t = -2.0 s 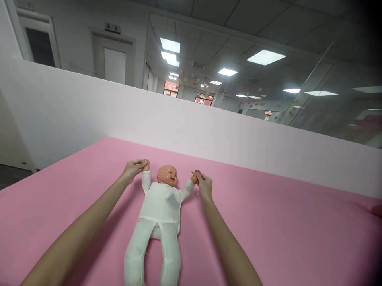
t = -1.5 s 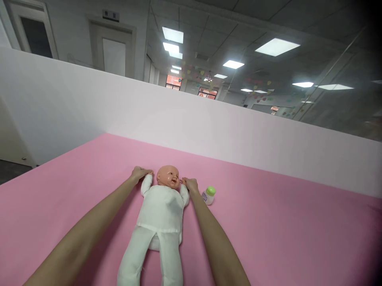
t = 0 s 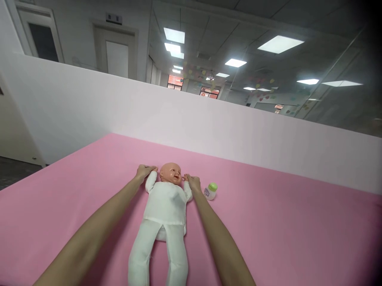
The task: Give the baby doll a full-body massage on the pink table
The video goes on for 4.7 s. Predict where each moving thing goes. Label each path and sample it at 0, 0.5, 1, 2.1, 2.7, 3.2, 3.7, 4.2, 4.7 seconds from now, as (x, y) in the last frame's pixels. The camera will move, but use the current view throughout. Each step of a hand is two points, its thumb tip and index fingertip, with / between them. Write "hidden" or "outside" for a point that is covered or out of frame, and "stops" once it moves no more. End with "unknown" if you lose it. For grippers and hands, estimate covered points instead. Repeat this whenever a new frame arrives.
left hand: (160, 168)/(154, 172) (143, 176)/(144, 172) (135, 220)/(140, 215) (142, 185)/(144, 179) (146, 187)/(147, 182) (158, 173)/(152, 176) (140, 203)/(144, 200) (145, 202)/(147, 197) (160, 169)/(153, 172)
right hand: (187, 173)/(187, 180) (194, 183)/(191, 180) (195, 225)/(190, 222) (194, 189)/(191, 186) (194, 195)/(192, 192) (186, 178)/(186, 182) (193, 212)/(189, 208) (193, 201)/(191, 196) (188, 177)/(187, 181)

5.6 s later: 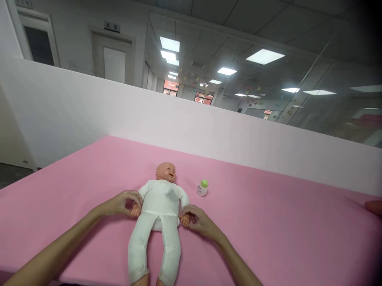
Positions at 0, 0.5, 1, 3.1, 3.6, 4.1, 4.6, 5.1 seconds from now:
left hand: (137, 216)/(141, 210) (121, 180)/(118, 182) (119, 179)/(113, 177) (163, 182)/(176, 178) (166, 206)/(168, 191) (165, 193)/(161, 182) (163, 210)/(159, 193) (168, 192)/(162, 181)
right hand: (184, 223)/(182, 220) (206, 195)/(208, 203) (209, 197)/(212, 205) (146, 215)/(162, 184) (160, 212)/(157, 192) (163, 196)/(167, 184) (166, 209)/(169, 194) (163, 194)/(163, 182)

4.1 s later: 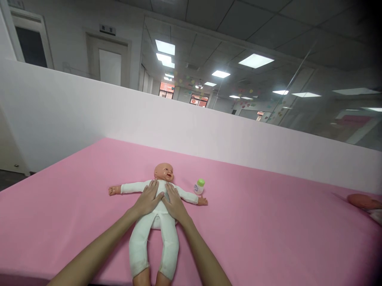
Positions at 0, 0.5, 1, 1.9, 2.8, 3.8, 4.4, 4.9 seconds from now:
left hand: (164, 192)/(159, 181) (161, 208)/(157, 193) (166, 191)/(160, 181) (170, 211)/(165, 191) (155, 205)/(150, 191) (156, 195)/(149, 184) (171, 209)/(169, 189) (156, 194)/(149, 183)
right hand: (162, 195)/(165, 183) (165, 207)/(167, 193) (161, 193)/(162, 182) (160, 205)/(161, 191) (171, 206)/(172, 194) (170, 195)/(173, 187) (159, 205)/(157, 189) (170, 195)/(172, 186)

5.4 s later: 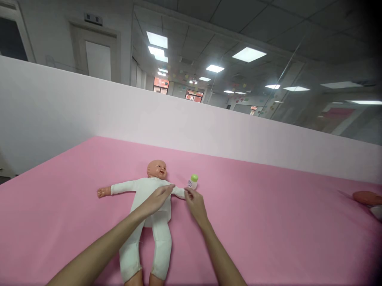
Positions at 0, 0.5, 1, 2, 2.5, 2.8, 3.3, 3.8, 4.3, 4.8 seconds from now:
left hand: (173, 184)/(178, 185) (180, 171)/(188, 177) (177, 176)/(185, 173) (142, 216)/(148, 205) unknown
right hand: (186, 191)/(182, 188) (194, 184)/(193, 175) (163, 188)/(168, 170) (188, 194)/(186, 191) (193, 191)/(195, 196) (195, 187)/(196, 192) (162, 177)/(161, 179) (187, 174)/(187, 178) (194, 179)/(195, 183) (158, 175)/(158, 181)

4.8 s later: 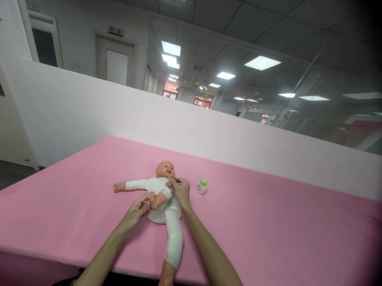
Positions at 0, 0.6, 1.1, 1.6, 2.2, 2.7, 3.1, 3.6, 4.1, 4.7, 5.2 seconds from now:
left hand: (151, 200)/(157, 196) (101, 246)/(109, 235) (145, 203)/(150, 199) (131, 213)/(136, 206) (121, 223)/(127, 214) (148, 202)/(154, 197) (104, 235)/(112, 225) (131, 211)/(136, 206) (150, 202)/(154, 197) (103, 239)/(110, 231) (149, 202)/(153, 197)
right hand: (171, 176)/(171, 182) (205, 190)/(207, 195) (181, 174)/(181, 181) (194, 174)/(194, 180) (195, 176)/(194, 181) (179, 173)/(180, 181) (201, 185)/(203, 191) (192, 176)/(191, 180) (177, 175)/(178, 183) (203, 190)/(205, 194) (174, 176)/(174, 184)

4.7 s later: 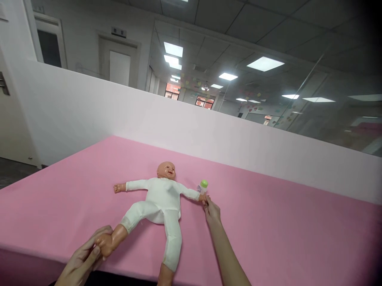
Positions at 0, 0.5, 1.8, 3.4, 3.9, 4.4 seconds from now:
left hand: (102, 239)/(109, 231) (148, 203)/(153, 197) (147, 205)/(152, 199) (115, 205)/(116, 201) (123, 190)/(120, 191) (137, 175)/(133, 172)
right hand: (204, 191)/(206, 196) (174, 176)/(174, 185) (175, 177)/(175, 186) (181, 272)/(181, 261) unknown

